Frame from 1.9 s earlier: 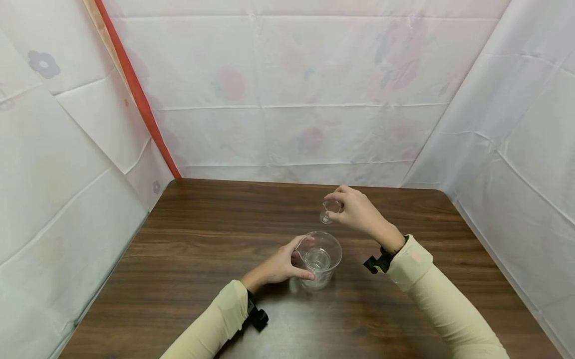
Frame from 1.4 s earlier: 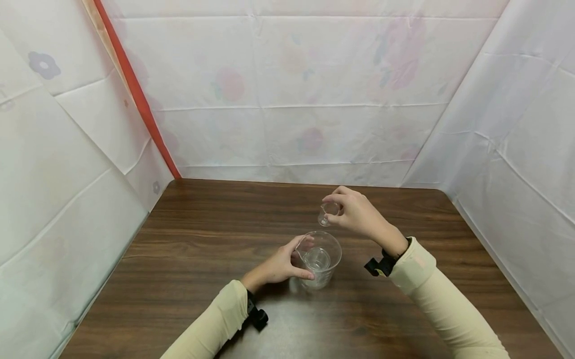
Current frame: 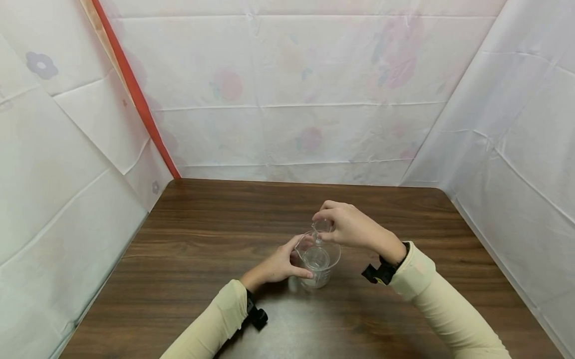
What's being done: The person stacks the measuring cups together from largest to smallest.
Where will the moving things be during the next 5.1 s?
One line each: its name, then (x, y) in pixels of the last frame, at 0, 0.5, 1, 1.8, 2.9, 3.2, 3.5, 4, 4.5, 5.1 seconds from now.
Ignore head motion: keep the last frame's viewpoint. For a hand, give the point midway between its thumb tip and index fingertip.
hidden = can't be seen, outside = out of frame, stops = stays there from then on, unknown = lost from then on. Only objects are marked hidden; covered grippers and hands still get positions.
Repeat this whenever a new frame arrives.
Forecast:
small clear measuring cup: (322, 230) (320, 236) (319, 240) (315, 249) (313, 258) (313, 260) stops
right hand: (309, 230) (308, 235) (306, 240) (302, 251) (301, 260) stops

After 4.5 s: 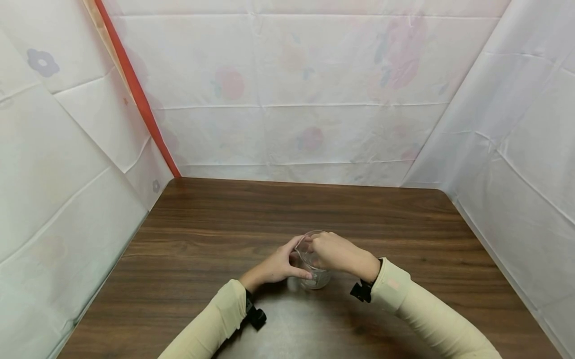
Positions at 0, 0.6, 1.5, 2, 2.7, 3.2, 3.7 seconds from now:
right hand: (301, 261) (301, 261) (300, 259) (300, 254) (309, 240) (319, 233) (329, 226)

